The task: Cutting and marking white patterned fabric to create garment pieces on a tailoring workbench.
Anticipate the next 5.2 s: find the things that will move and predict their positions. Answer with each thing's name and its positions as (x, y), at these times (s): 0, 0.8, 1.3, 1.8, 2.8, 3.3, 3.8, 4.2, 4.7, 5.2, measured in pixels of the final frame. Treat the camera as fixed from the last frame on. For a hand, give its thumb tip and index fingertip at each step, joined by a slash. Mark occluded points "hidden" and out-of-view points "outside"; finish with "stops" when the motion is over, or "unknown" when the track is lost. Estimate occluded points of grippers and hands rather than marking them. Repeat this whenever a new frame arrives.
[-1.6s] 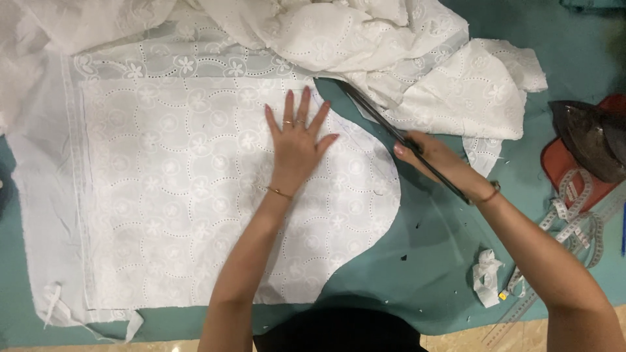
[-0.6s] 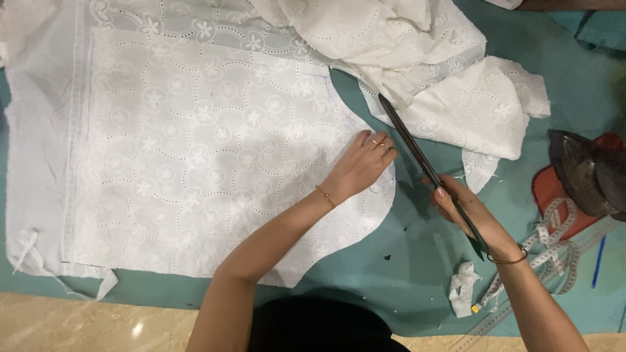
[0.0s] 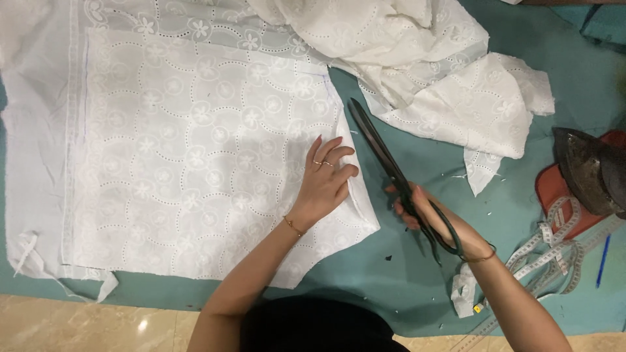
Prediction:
large black tailor's scissors: (399, 181) (381, 169) (378, 166) (382, 158) (416, 46) (412, 45) (410, 48) (379, 32) (367, 26) (351, 24)
white eyelet sleeve piece: (217, 161) (215, 162) (215, 162) (219, 159) (208, 135) stops
left hand: (342, 176)/(351, 177) (338, 179)/(346, 177) (336, 178)/(346, 177) (341, 159)/(346, 148) (337, 67)/(284, 26) (336, 64)/(282, 22) (327, 64)/(273, 19) (283, 55)/(238, 12) (279, 53)/(230, 9) (260, 48)/(209, 4)
right hand: (414, 186)/(388, 192) (383, 173)/(374, 185) (380, 173)/(374, 189) (389, 165)/(375, 178) (424, 54)/(412, 61) (417, 57)/(411, 70) (410, 64)/(414, 71) (392, 48)/(401, 57) (373, 41)/(387, 48) (360, 35)/(373, 55)

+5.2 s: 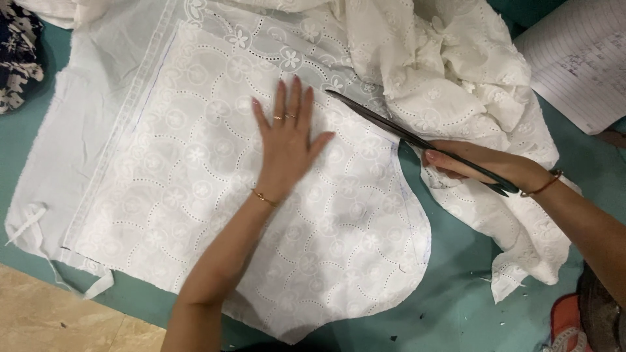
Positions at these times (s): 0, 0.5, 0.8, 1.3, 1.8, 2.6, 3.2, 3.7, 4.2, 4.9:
large black tailor's scissors: (421, 143) (398, 126) (397, 126) (389, 120) (391, 119) (370, 107) (372, 106) (339, 85) (337, 84) (322, 73)
left hand: (336, 133)/(309, 86) (303, 107)/(273, 63) (301, 106)/(273, 62) (299, 105)/(262, 60) (301, 107)/(282, 66) (302, 105)/(266, 63) (294, 99)/(255, 55) (247, 61)/(206, 21) (249, 59)/(209, 16) (251, 56)/(196, 10)
right hand: (428, 155)/(430, 173) (408, 135)/(417, 151) (402, 135)/(414, 156) (395, 129)/(399, 152) (386, 116)/(382, 141) (375, 117)/(375, 135) (376, 114)/(380, 137) (344, 91)/(349, 119) (338, 87)/(357, 120) (325, 82)/(336, 110)

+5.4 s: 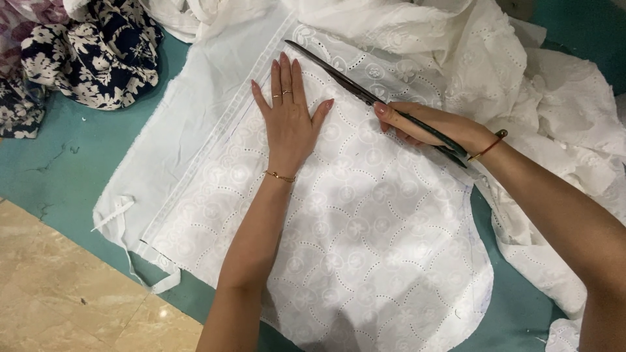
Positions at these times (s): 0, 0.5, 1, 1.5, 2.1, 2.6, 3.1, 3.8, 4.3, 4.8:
large black tailor's scissors: (376, 102) (373, 102) (376, 118) (460, 339) outside outside outside outside (78, 349) (68, 345)
white fabric length with plain border: (188, 119) (188, 119) (188, 119) (188, 119) (188, 119) (110, 243) (91, 225) outside outside outside
left hand: (333, 98)/(292, 61) (333, 99)/(293, 62) (327, 105)/(287, 73) (320, 160)/(302, 134) (222, 327)/(198, 305) (165, 308)/(163, 306) (99, 274)/(96, 270) (107, 291)/(116, 272) (109, 275)/(113, 271) (104, 276)/(106, 272)
right hand: (378, 107)/(392, 138) (371, 110)/(389, 133) (379, 130)/(399, 152) (469, 347)/(441, 345) outside outside outside outside outside/(93, 338) outside/(81, 332)

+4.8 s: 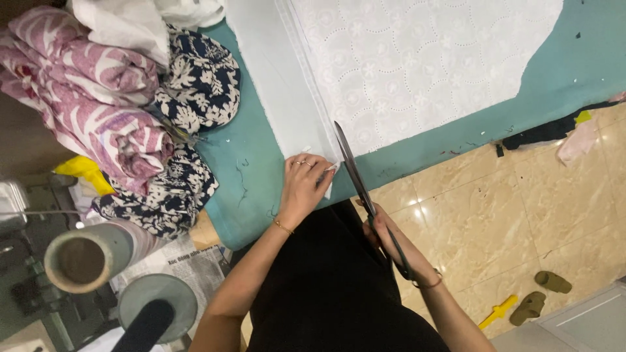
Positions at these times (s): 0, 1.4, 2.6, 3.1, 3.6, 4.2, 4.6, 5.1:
large black tailor's scissors: (370, 207) (322, 102) (303, 30) (328, 90) (479, 180) outside outside outside
white fabric length with plain border: (279, 73) (272, 54) (270, 50) (274, 49) (272, 54) (308, 9) stops
left hand: (331, 171)/(329, 169) (322, 173)/(319, 167) (318, 173)/(317, 168) (305, 168)/(296, 146) (241, 121)/(229, 118) (475, 147)/(496, 123) (494, 119)/(514, 97) (535, 91)/(537, 81)
right hand: (377, 214)/(357, 204) (329, 107)/(316, 124) (302, 16)/(298, 56) (334, 89)/(312, 106) (449, 188)/(443, 179) (563, 97)/(605, 76) outside outside

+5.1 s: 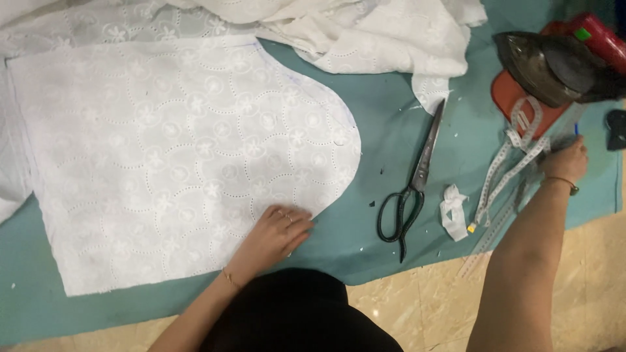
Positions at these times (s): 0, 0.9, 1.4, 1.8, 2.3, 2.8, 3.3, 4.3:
blue pen: (577, 134) (423, 128) (346, 84) (342, 92) (337, 98) (338, 100) (339, 100) (343, 106)
left hand: (306, 235)/(310, 225) (309, 128)/(308, 100) (307, 127)/(305, 96) (307, 125)/(306, 96) (306, 124)/(304, 97) (305, 123)/(304, 97) (304, 123)/(302, 95) (288, 111)/(293, 104)
right hand: (554, 151)/(579, 138) (438, 124)/(428, 124) (344, 80)/(343, 74) (334, 82)/(333, 84) (327, 87)/(331, 94) (329, 88)/(332, 94) (328, 86)/(332, 94) (329, 97)/(330, 102)

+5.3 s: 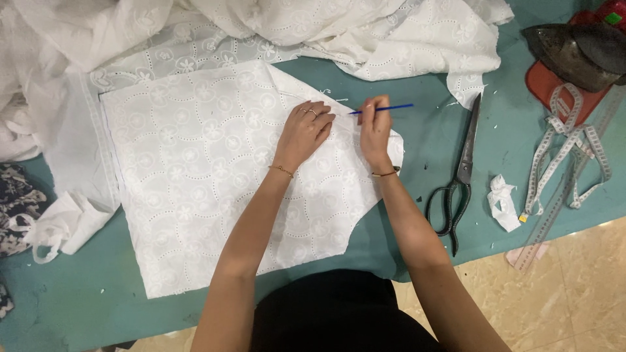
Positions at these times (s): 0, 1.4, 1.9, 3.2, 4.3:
blue pen: (381, 109) (410, 177) (422, 173) (421, 158) (426, 155)
left hand: (328, 126)/(331, 118) (383, 167)/(390, 153) (382, 166)/(390, 149) (382, 164)/(389, 147) (381, 165)/(385, 150)
right hand: (370, 103)/(368, 108) (405, 162)/(397, 158) (416, 159)/(405, 157) (410, 146)/(407, 153) (422, 142)/(416, 138)

